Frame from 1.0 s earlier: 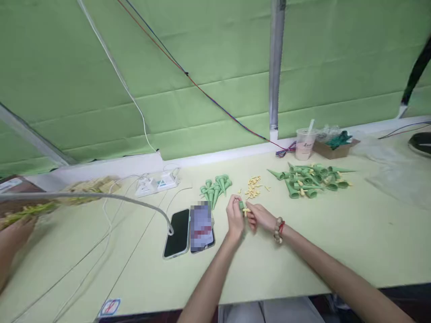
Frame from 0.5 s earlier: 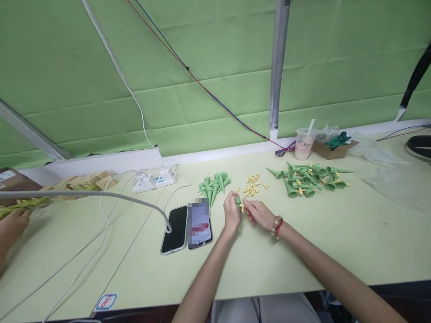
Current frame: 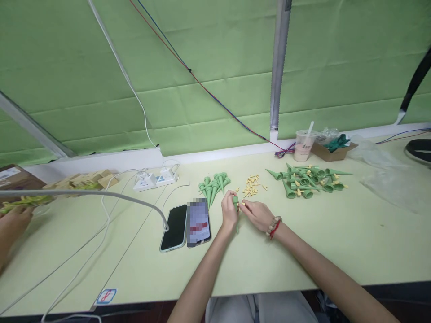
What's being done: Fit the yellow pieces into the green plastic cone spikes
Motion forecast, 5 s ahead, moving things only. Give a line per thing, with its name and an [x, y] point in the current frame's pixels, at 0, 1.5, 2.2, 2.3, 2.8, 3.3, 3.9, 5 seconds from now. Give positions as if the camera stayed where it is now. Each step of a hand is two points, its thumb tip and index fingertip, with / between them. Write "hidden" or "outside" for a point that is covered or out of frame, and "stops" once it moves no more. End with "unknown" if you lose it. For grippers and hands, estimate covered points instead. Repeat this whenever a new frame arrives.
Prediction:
green plastic cone spike: [236, 202] hidden [236, 200] [235, 201] [234, 200] [243, 196] [310, 171] hidden
left hand: [231, 196]/[237, 199] [236, 197]/[236, 189] [228, 193]/[234, 193] [227, 194]/[233, 192] [228, 194]/[235, 196] unknown
right hand: [239, 203]/[247, 213] [239, 202]/[235, 199] [240, 200]/[246, 212] [239, 201]/[245, 212] [237, 206]/[243, 212] [246, 194]/[246, 187] [309, 174]/[309, 165] [252, 190]/[247, 186]

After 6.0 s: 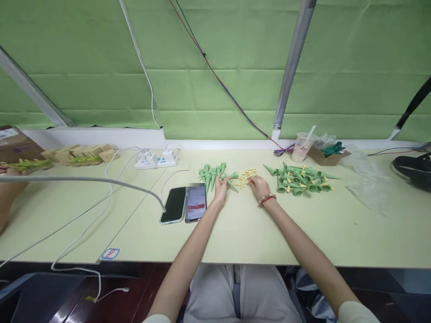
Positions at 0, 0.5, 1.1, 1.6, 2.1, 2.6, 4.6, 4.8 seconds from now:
green plastic cone spike: [228, 182] [238, 187] [238, 188] [234, 191] [236, 189] [237, 190] [243, 190] [240, 188]
yellow plastic valve piece: hidden [253, 184] [250, 185] [244, 187] [243, 186] [243, 190] [246, 195] [244, 190]
left hand: [227, 176]/[224, 173] [236, 177]/[239, 179] [237, 178]/[243, 177] [234, 177]/[239, 182] [230, 174]/[239, 186] [232, 177]/[241, 183] [241, 182]/[244, 187] [235, 179]/[242, 185]
right hand: [251, 182]/[246, 179] [253, 184]/[252, 180] [252, 180]/[250, 182] [246, 188]/[244, 185] [244, 188]/[243, 186] [243, 191]/[242, 190] [243, 187]/[251, 199] [244, 187]/[246, 197]

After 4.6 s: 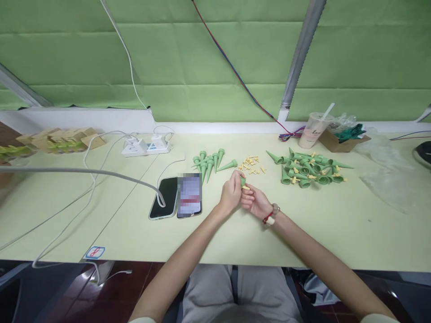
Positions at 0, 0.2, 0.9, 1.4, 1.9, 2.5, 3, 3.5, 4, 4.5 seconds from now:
green plastic cone spike: [242, 183] [239, 180] [240, 182] [239, 184] [243, 182] [238, 180] [238, 184] [241, 183] [239, 182] [230, 179]
yellow plastic valve piece: [246, 188] [244, 183] [242, 187] [242, 187] [247, 187] [242, 183] [241, 185] [245, 186] [244, 185] [236, 178]
left hand: [240, 174]/[243, 179] [234, 170]/[241, 176] [236, 170]/[242, 176] [235, 173]/[243, 184] [236, 171]/[245, 179] [233, 170]/[241, 175] [233, 173]/[240, 182] [236, 171]/[246, 179] [234, 171]/[242, 179] [223, 166]/[232, 172]
right hand: [242, 180]/[251, 194] [244, 180]/[246, 191] [243, 178]/[244, 195] [242, 182]/[245, 196] [243, 178]/[247, 195] [243, 179]/[244, 196] [242, 186]/[244, 195] [244, 180]/[248, 195] [240, 186]/[241, 199] [259, 174]/[252, 172]

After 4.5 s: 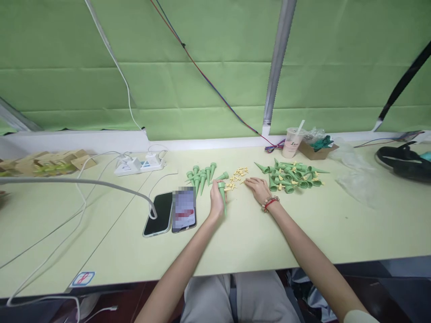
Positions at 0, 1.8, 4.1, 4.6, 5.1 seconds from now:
right hand: [250, 184]/[243, 183] [236, 187]/[235, 187] [233, 191]/[238, 202] stops

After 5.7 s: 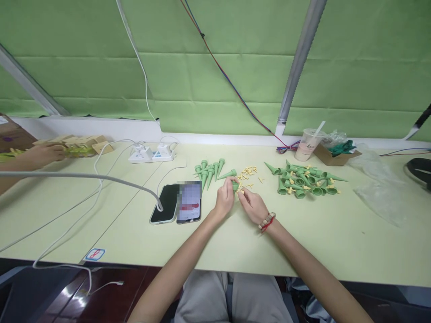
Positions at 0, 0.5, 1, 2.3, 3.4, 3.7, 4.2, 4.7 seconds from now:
green plastic cone spike: [230, 173] [230, 173] [230, 173] [230, 175] [236, 184] [233, 189] [237, 188] [236, 188]
yellow plastic valve piece: hidden hidden hidden hidden [252, 180] [250, 180] [245, 184] [242, 186]
right hand: [240, 190]/[243, 202] [241, 187]/[244, 199] [239, 190]/[236, 183] [253, 188]/[247, 185] [252, 179]/[253, 177] [250, 180]/[250, 178] [248, 184]/[245, 181] [245, 187]/[243, 185]

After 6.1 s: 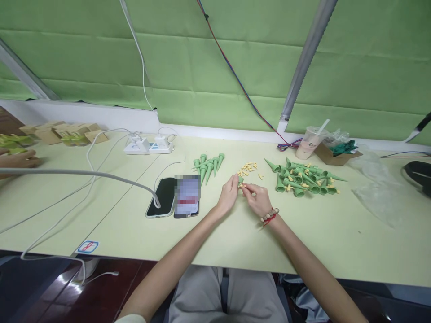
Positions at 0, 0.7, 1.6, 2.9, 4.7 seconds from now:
right hand: [242, 187]/[240, 193] [243, 185]/[246, 197] [243, 186]/[244, 199] [242, 186]/[243, 191] [250, 177]/[245, 189]

